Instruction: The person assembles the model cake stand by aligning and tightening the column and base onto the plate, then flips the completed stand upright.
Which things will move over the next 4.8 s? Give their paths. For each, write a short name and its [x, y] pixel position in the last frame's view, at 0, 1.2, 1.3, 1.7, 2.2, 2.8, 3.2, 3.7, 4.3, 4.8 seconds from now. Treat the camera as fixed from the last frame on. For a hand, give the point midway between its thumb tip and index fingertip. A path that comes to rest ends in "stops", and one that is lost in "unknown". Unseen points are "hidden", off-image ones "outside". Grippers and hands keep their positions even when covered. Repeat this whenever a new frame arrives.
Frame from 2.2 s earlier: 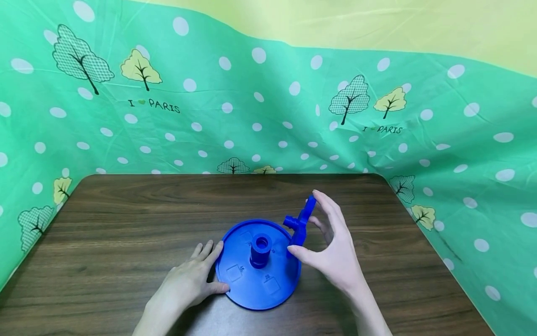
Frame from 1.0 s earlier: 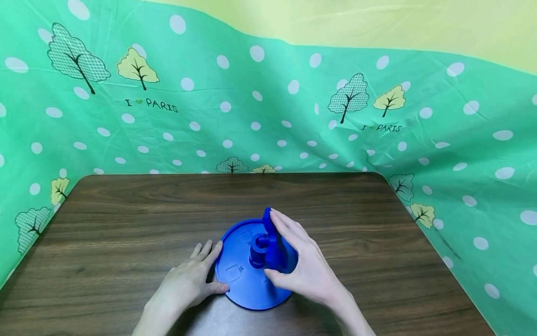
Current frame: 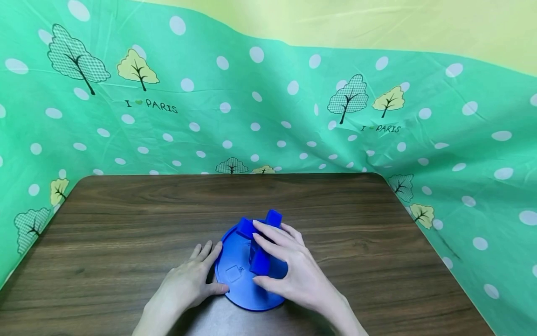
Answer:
right hand: [260, 259] [256, 265] [256, 265] [267, 251] [280, 237] [286, 231] [288, 231] [283, 239] [284, 241] [276, 239]

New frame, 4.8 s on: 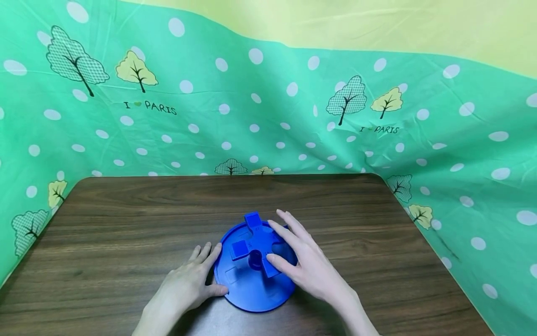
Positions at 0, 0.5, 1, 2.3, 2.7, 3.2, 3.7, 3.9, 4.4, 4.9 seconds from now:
right hand: [276, 240] [276, 248] [282, 244] [281, 252] [285, 238] [280, 246] [279, 256] [281, 256] [275, 249] [275, 254]

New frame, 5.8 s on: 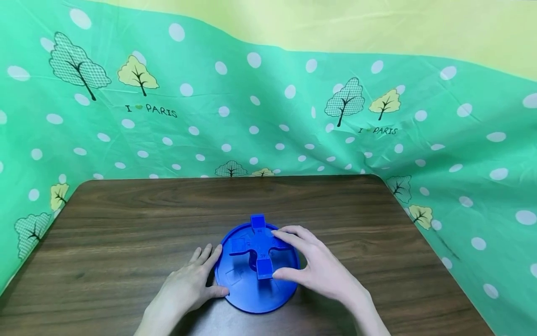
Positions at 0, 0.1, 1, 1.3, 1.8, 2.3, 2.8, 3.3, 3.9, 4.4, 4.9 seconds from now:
blue round plate with column: [257, 268] [257, 268] [258, 268] [258, 268] [258, 268] [258, 268] [258, 267] [257, 268] [257, 258] [259, 243] [258, 227]
blue cross-shaped base: [261, 242] [261, 243] [261, 243] [261, 243] [261, 243] [261, 243] [261, 243] [261, 243] [260, 234] [262, 224] [264, 220]
right hand: [279, 254] [284, 250] [292, 241] [296, 241] [295, 246] [295, 247] [297, 248] [297, 249] [299, 239] [302, 223] [302, 209]

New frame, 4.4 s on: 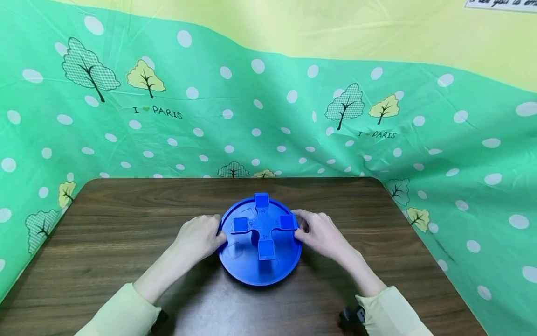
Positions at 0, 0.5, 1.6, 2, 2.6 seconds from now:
blue round plate with column: [260, 242] [260, 226] [263, 195] [264, 190] [262, 190]
blue cross-shaped base: [263, 223] [265, 220] [268, 226] [266, 234] [263, 238]
left hand: [224, 235] [225, 218] [231, 189] [231, 191] [229, 194]
right hand: [302, 223] [302, 209] [309, 187] [310, 190] [310, 195]

